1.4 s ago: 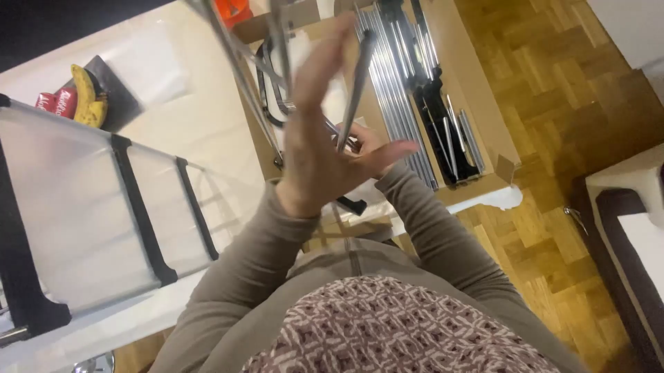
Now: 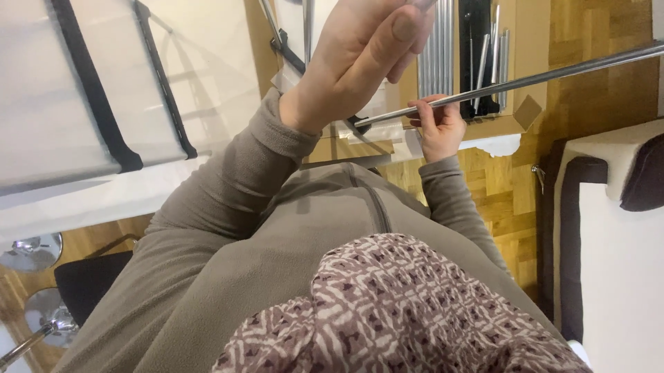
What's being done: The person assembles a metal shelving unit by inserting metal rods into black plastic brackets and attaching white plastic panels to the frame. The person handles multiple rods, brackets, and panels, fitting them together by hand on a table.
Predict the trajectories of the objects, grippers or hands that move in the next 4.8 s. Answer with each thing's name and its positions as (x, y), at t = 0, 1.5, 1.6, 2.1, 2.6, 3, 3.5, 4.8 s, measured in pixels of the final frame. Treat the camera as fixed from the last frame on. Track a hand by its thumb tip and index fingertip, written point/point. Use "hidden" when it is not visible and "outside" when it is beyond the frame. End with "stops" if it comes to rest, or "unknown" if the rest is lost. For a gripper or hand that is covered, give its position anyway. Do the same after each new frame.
black bracket with metal rods attached: (293, 47) (374, 25) (384, 12) (260, 29) (248, 65) (239, 60) (295, 48) outside
long chrome rod: (508, 85) (281, 138) (331, 111) (326, 115) (375, 154) (364, 143) (284, 130) (542, 35)
left hand: (404, 22)/(410, 61) (378, 15)/(388, 54) (387, 21)/(387, 56) (595, 184)/(555, 84) (599, 236)/(511, 197) (592, 135)/(492, 163) (353, 99)/(360, 131) (301, 105)/(293, 96)
right hand: (421, 101)/(422, 104) (337, 127)/(345, 140) (340, 128)/(354, 133) (345, 131)/(358, 132) (353, 120)/(364, 134) (338, 121)/(357, 134) (396, 85)/(400, 76) (408, 99)/(410, 97)

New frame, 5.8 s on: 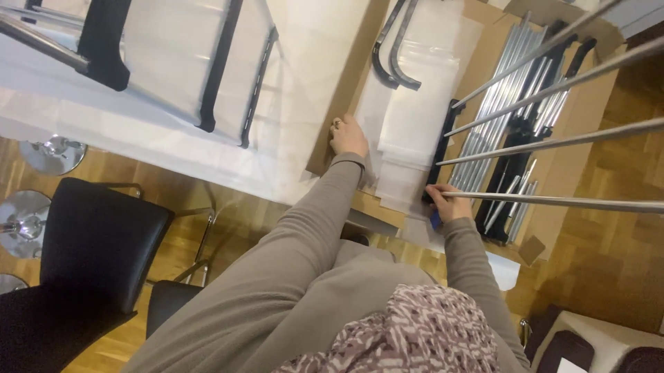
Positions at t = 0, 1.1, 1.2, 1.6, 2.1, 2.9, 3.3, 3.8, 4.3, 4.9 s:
black bracket with metal rods attached: (514, 119) (524, 107) (527, 109) (526, 101) (544, 61) (570, 202) (555, 225) (512, 200) (482, 197) (480, 206)
long chrome rod: (550, 201) (574, 183) (573, 183) (550, 163) (541, 129) (546, 238) (539, 250) (523, 228) (514, 213) (518, 211)
translucent white plastic panel: (392, 114) (388, 102) (387, 100) (388, 95) outside outside hidden outside outside outside
left hand: (356, 135)/(349, 125) (351, 107)/(350, 109) (347, 112)/(348, 115) (343, 91)/(342, 95) outside outside unknown
right hand: (425, 186)/(428, 187) (424, 181)/(423, 185) (425, 182)/(424, 185) (425, 178)/(422, 181) (433, 157)/(431, 161) (651, 169)/(661, 128) outside outside outside outside

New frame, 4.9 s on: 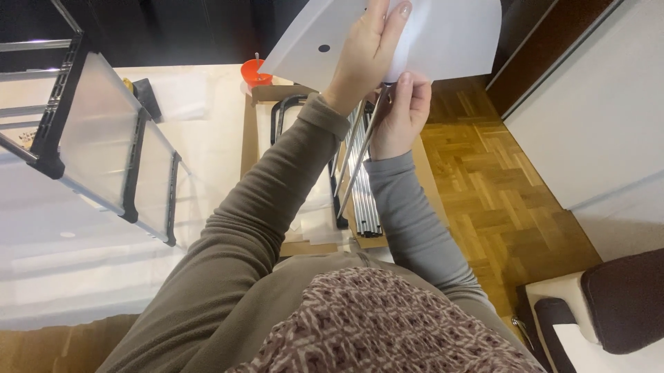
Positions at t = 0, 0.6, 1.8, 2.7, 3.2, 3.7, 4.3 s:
black bracket with metal rods attached: (347, 161) (344, 152) (338, 152) (340, 153) (342, 150) (342, 145) (342, 143)
left hand: (403, 9)/outside (394, 13)/outside (389, 15)/(395, 23) (391, 26)/(396, 29) (381, 30)/(382, 39) (376, 32)/(378, 39) (376, 37)/(377, 43)
right hand: (409, 77)/(400, 82) (404, 76)/(397, 72) (402, 72)/(403, 52) (396, 81)/(393, 70) (396, 78)/(399, 62) (396, 77)/(386, 68) (398, 74)/(394, 57)

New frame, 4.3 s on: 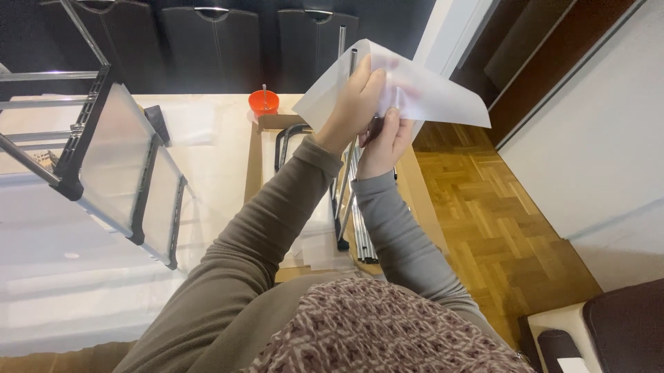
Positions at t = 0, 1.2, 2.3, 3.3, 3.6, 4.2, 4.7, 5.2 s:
black bracket with metal rods attached: (343, 171) (347, 174) (351, 149) (340, 149) (332, 140) (334, 163) (331, 166) (325, 132)
translucent white plastic panel: (394, 86) (397, 78) (461, 74) (442, 87) (431, 91) (435, 85) (416, 92) (419, 101)
left hand: (375, 78)/(376, 83) (387, 96)/(394, 81) (415, 52)/(421, 24) (373, 144)/(374, 131) (367, 143)/(372, 136) (396, 78)/(374, 94) (375, 84)/(360, 105) (368, 132)/(361, 127)
right hand: (395, 110)/(391, 95) (391, 128)/(383, 127) (375, 130)/(376, 131) (356, 170)/(357, 164) (355, 169)/(354, 163) (359, 165)/(354, 170) (352, 164)/(347, 159) (348, 169)/(349, 163)

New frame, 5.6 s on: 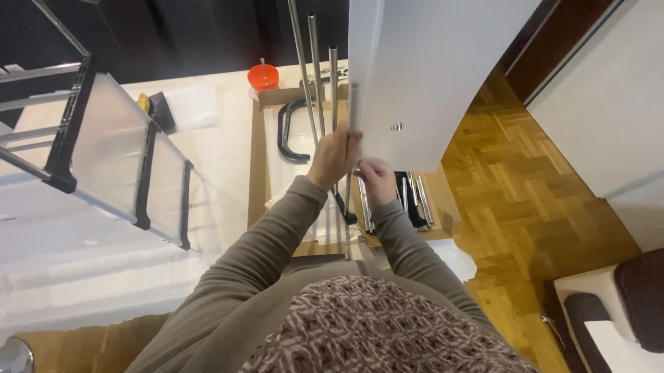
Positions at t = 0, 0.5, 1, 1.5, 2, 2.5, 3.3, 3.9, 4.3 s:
black bracket with metal rods attached: (323, 114) (322, 129) (324, 128) (319, 134) (327, 139) (330, 149) (288, 137) (276, 165) (290, 165)
long chrome rod: (351, 152) (357, 155) (359, 163) (356, 168) (372, 176) (378, 184) (267, 200) (195, 216) (239, 210)
translucent white plastic panel: (420, 73) (411, 92) (413, 120) (394, 144) (398, 161) (401, 174) (327, 187) (238, 229) (224, 242)
left hand: (365, 134)/(357, 135) (360, 176)/(353, 179) (359, 195)/(352, 191) (353, 206)/(346, 205) (356, 214)/(349, 218) (357, 220)/(351, 224) (324, 236)/(318, 240) (306, 243)/(303, 241) (243, 205)/(260, 200)
right hand: (360, 164)/(361, 162) (356, 189)/(354, 191) (354, 206)/(355, 208) (346, 212)/(351, 217) (348, 216)/(352, 219) (352, 225)/(354, 222) (417, 238)/(417, 231) (367, 222)/(354, 225) (335, 266)/(326, 249)

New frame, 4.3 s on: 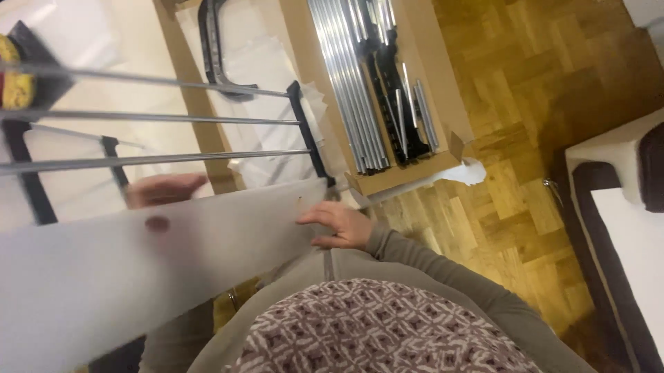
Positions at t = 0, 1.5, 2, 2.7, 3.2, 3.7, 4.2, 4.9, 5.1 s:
black bracket with metal rods attached: (213, 120) (218, 101) (178, 127) (9, 200) outside (80, 131) (211, 112) (238, 87) (236, 91)
long chrome rod: (161, 212) (117, 213) (85, 208) (48, 293) outside (64, 290) (143, 247) (166, 237) (155, 252)
translucent white plastic panel: (156, 264) (205, 250) (159, 232) (144, 314) outside (174, 299) (214, 255) (214, 246) (213, 260)
long black plastic bracket: (394, 109) (387, 100) outside outside outside outside outside outside outside
left hand: (158, 216)/(193, 179) (130, 213)/(144, 211) (31, 188)/(50, 176) outside outside outside outside outside outside
right hand: (312, 242)/(297, 221) (378, 73)/(368, 81) outside outside outside (1, 203)/outside (18, 226)/(18, 219) (58, 215)/(53, 221) (57, 224)/(46, 223)

